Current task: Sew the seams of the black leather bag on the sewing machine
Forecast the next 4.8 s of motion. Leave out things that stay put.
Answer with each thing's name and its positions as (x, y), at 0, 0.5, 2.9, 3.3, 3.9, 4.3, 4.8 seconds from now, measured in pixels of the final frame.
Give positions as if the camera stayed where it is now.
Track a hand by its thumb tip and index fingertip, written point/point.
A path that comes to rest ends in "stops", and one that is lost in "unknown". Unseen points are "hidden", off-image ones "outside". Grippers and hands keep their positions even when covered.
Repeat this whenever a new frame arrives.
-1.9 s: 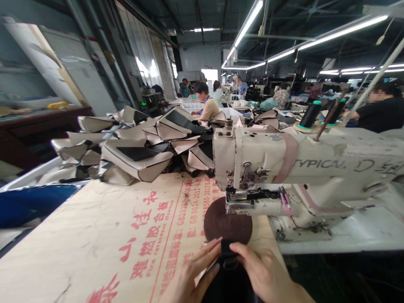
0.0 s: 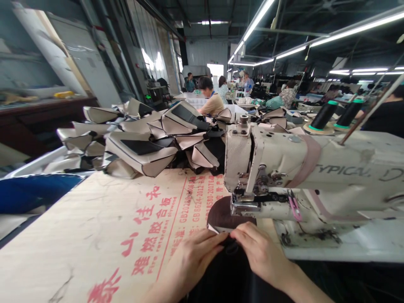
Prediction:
black and beige leather bag piece: (229, 273) (230, 270) (185, 239) (185, 234) stops
left hand: (219, 247)/(227, 235) (220, 238)/(231, 236) (238, 207)/(226, 205) (233, 198)/(227, 200) (229, 197)/(224, 202) stops

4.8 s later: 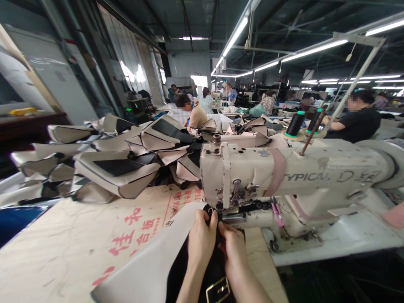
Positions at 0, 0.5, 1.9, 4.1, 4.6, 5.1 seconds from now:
black and beige leather bag piece: (170, 264) (170, 268) (175, 268) (175, 257) (187, 250) (141, 283)
left hand: (214, 213)/(208, 221) (213, 214)/(208, 222) (215, 213)/(208, 220) (211, 216)/(209, 222) (215, 220)/(214, 206) (169, 280)/(165, 269)
right hand: (218, 222)/(216, 227) (219, 223)/(216, 227) (330, 239)/(334, 225) unknown

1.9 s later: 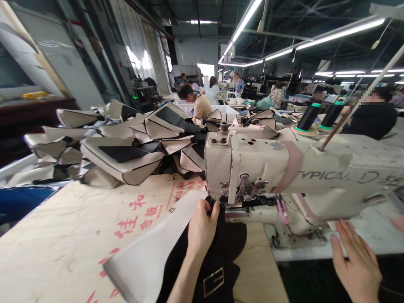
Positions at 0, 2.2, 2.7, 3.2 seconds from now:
black and beige leather bag piece: (174, 257) (174, 246) (187, 240) (140, 268)
left hand: (216, 205)/(209, 211) (212, 208)/(210, 214) (216, 212)/(216, 198) (168, 267)/(164, 256)

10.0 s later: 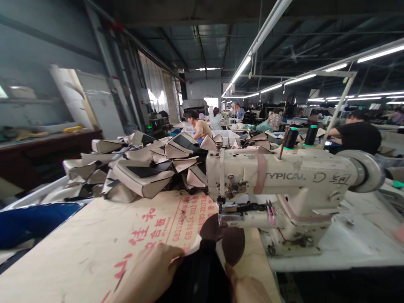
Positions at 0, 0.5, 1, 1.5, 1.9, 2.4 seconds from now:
black and beige leather bag piece: (201, 276) (203, 278) (222, 280) (219, 281) (221, 283) (219, 289)
right hand: (241, 298)/(226, 267) (222, 244)/(217, 231) (221, 245)/(222, 237) (221, 252)/(224, 254) (225, 249)/(227, 253) (228, 241)/(225, 243)

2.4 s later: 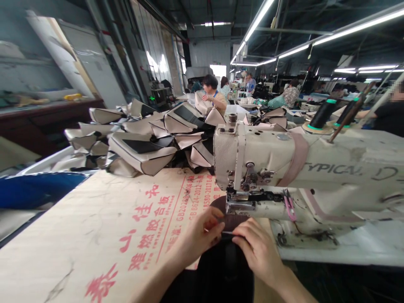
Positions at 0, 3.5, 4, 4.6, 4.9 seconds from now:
black and beige leather bag piece: (222, 274) (167, 231) (172, 227) (179, 220) (173, 221)
left hand: (226, 226)/(226, 230) (227, 206)/(215, 208) (222, 199)/(222, 208) (219, 201)/(220, 208) (219, 196)/(220, 212)
right hand: (236, 239)/(233, 240) (229, 205)/(223, 210) (229, 204)/(222, 212) stops

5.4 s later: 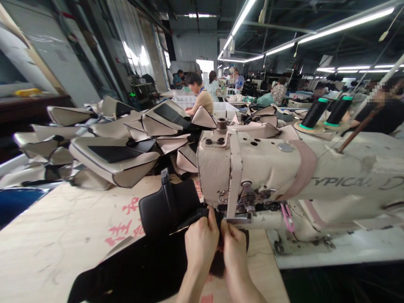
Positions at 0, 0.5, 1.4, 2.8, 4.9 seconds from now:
black and beige leather bag piece: (151, 252) (152, 257) (156, 247) (156, 247) (159, 236)
left hand: (212, 214)/(212, 231) (212, 216)/(212, 229) (211, 210)/(211, 226) (210, 208)/(212, 223) (211, 243)/(205, 218)
right hand: (223, 221)/(220, 236) (224, 220)/(220, 237) (360, 247)/(373, 229) (225, 223)/(219, 239) unknown

